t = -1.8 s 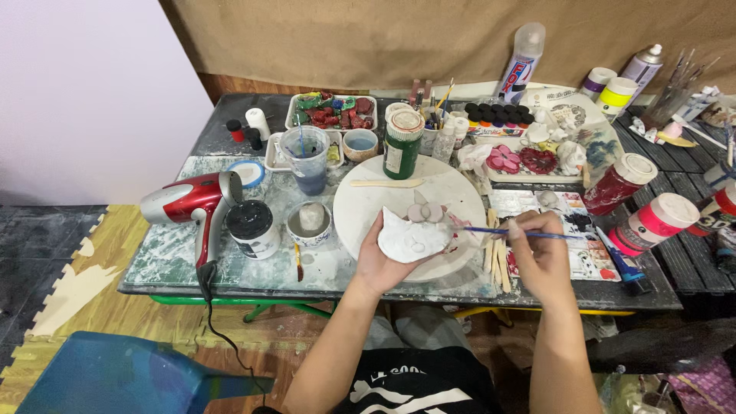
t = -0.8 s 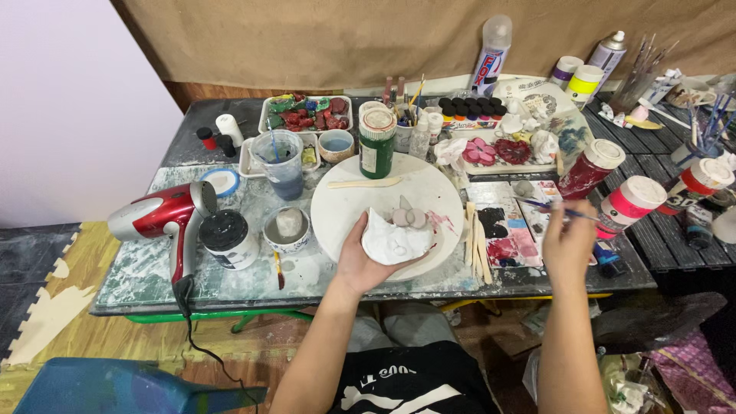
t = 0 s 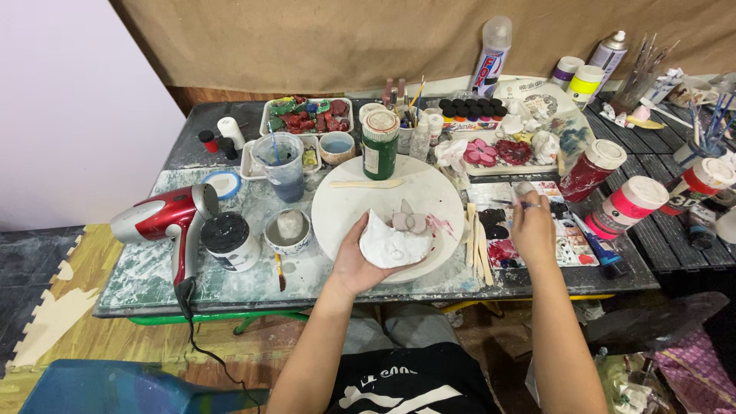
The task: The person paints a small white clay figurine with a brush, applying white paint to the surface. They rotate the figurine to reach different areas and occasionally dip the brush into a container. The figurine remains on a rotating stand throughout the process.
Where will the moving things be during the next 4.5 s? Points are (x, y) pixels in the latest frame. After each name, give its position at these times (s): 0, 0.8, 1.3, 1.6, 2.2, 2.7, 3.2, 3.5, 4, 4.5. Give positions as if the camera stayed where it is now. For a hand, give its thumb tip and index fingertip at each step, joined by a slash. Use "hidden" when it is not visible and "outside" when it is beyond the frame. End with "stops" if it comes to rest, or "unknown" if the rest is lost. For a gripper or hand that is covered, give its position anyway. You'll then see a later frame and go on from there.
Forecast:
white clay figurine: (396, 238) (393, 240) (391, 240) (390, 239) (385, 237) (349, 221) (361, 225) (352, 234) (327, 232) (327, 232)
blue paintbrush: (529, 205) (487, 258) (495, 254) (494, 252) (491, 241) (494, 234) (487, 238) (481, 236) (474, 234) (402, 227)
green paint jar: (379, 146) (379, 146) (379, 146) (379, 146) (379, 146) (384, 146) (383, 146) (392, 146) (401, 152) (402, 153)
flat wooden sculpting tool: (366, 184) (366, 184) (366, 184) (366, 184) (366, 184) (370, 184) (368, 183) (375, 182) stops
left hand: (366, 214)/(404, 209) (361, 215)/(399, 213) (357, 214)/(396, 211) (355, 213)/(396, 211) (348, 212)/(390, 205) (304, 206)/(345, 194) (319, 204)/(355, 201) (302, 207)/(340, 214) (279, 203)/(263, 192) (338, 260)/(274, 201)
right hand: (517, 203)/(523, 202) (486, 259)/(494, 256) (498, 255)/(503, 253) (496, 251)/(499, 250) (493, 240)/(499, 240) (507, 232)/(509, 234) (494, 235)/(494, 236) (492, 233)/(492, 234) (484, 232)/(483, 233) (407, 228)/(410, 227)

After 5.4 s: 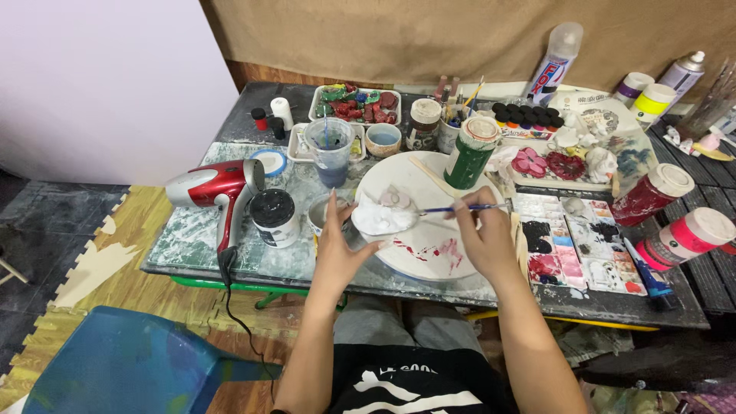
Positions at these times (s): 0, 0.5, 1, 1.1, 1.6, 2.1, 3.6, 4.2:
blue paintbrush: (458, 208) (434, 238) (436, 239) (451, 241) (463, 239) (434, 206) (444, 220) (613, 222)
left hand: (383, 244)/(331, 190) (385, 248)/(331, 197) (390, 253)/(337, 209) (390, 254)/(339, 215) (395, 257)/(345, 223) (399, 259)/(351, 225) (396, 259)/(352, 225) (393, 260)/(355, 225)
right hand: (458, 203)/(462, 209) (430, 233)/(434, 241) (435, 236)/(437, 241) (444, 234)/(446, 238) (463, 231)/(466, 237) (432, 206)/(437, 206) (441, 222)/(445, 227) (608, 214)/(615, 224)

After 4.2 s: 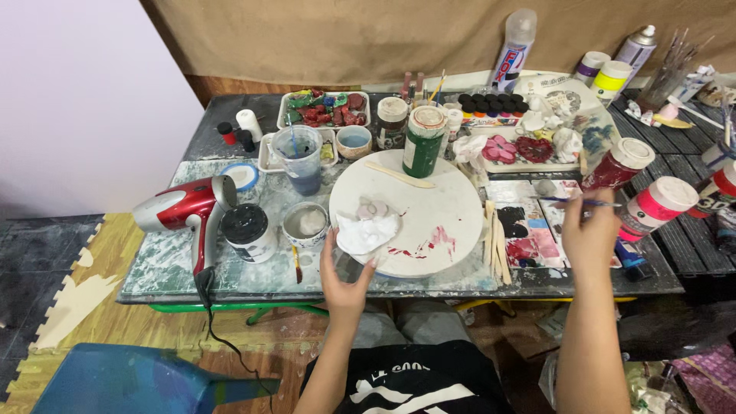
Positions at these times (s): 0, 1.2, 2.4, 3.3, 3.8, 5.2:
blue paintbrush: (580, 201) (454, 211) (422, 220) (426, 213) (411, 219) (441, 246)
right hand: (574, 194)/(582, 203) (455, 209)/(462, 210) (421, 219)/(427, 224) (428, 210)/(434, 213) (413, 217)/(418, 220) (437, 238)/(439, 241)

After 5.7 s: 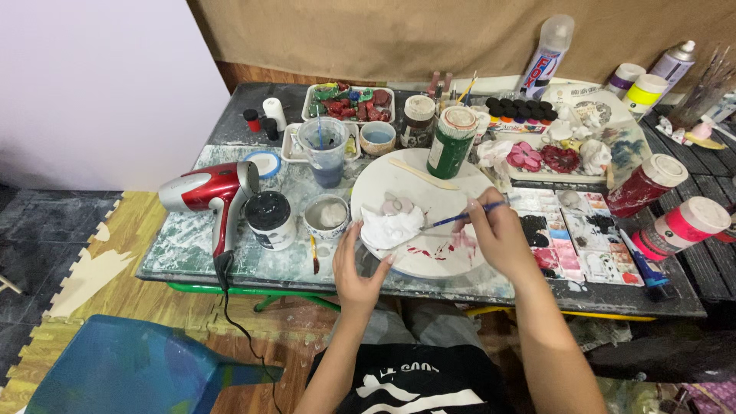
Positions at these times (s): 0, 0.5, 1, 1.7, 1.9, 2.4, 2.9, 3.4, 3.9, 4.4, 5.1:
blue paintbrush: (462, 216) (461, 238) (468, 224) (463, 215) (469, 217) (463, 219) (460, 226) (467, 230) (475, 214) (458, 238) (464, 236)
right hand: (471, 202)/(474, 216) (455, 234)/(457, 234) (461, 223)/(461, 222) (459, 217)/(462, 216) (461, 210)/(464, 213) (460, 218)/(465, 222) (455, 225)/(459, 228) (470, 221)/(470, 229) (479, 207)/(481, 218) (469, 231)/(469, 239) (471, 223)/(471, 234)

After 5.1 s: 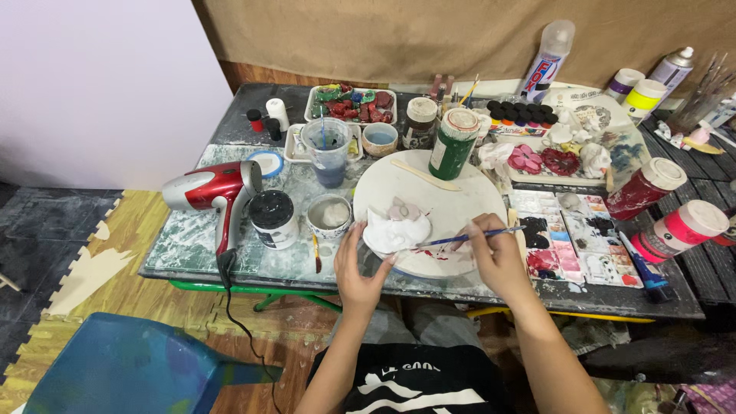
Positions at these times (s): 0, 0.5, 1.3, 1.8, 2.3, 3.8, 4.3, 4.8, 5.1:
blue paintbrush: (466, 237) (483, 220) (442, 211) (429, 215) (604, 211) (575, 220) (515, 212) (450, 194) (442, 185)
left hand: (393, 257)/(359, 224) (393, 257)/(359, 226) (393, 257)/(359, 226) (393, 256)/(360, 226) (387, 256)/(353, 224) (389, 255)/(373, 218) stops
right hand: (473, 224)/(473, 235) (485, 212)/(484, 221) (442, 203)/(447, 209) (432, 206)/(438, 217) (611, 204)/(606, 214) (573, 214)/(576, 219) (515, 207)/(517, 210) (446, 193)/(448, 191) (441, 186)/(442, 186)

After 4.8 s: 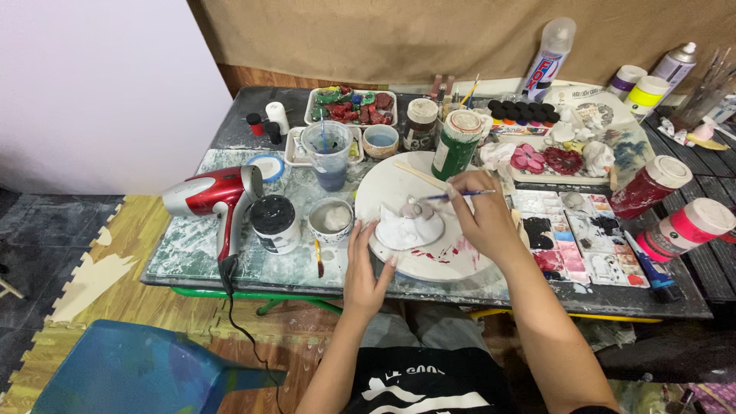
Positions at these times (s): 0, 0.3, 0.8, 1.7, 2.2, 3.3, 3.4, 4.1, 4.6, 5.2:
blue paintbrush: (453, 195) (445, 186) (452, 184) (458, 217) (465, 204) (461, 226) (478, 218) (619, 217) (586, 220) (579, 219)
right hand: (449, 194)/(451, 192) (444, 187)/(445, 187) (449, 184)/(453, 188) (454, 215)/(458, 215) (461, 198)/(464, 202) (460, 223)/(462, 225) (468, 217)/(467, 217) (620, 205)/(618, 213) (578, 215)/(583, 221) (567, 213)/(574, 209)

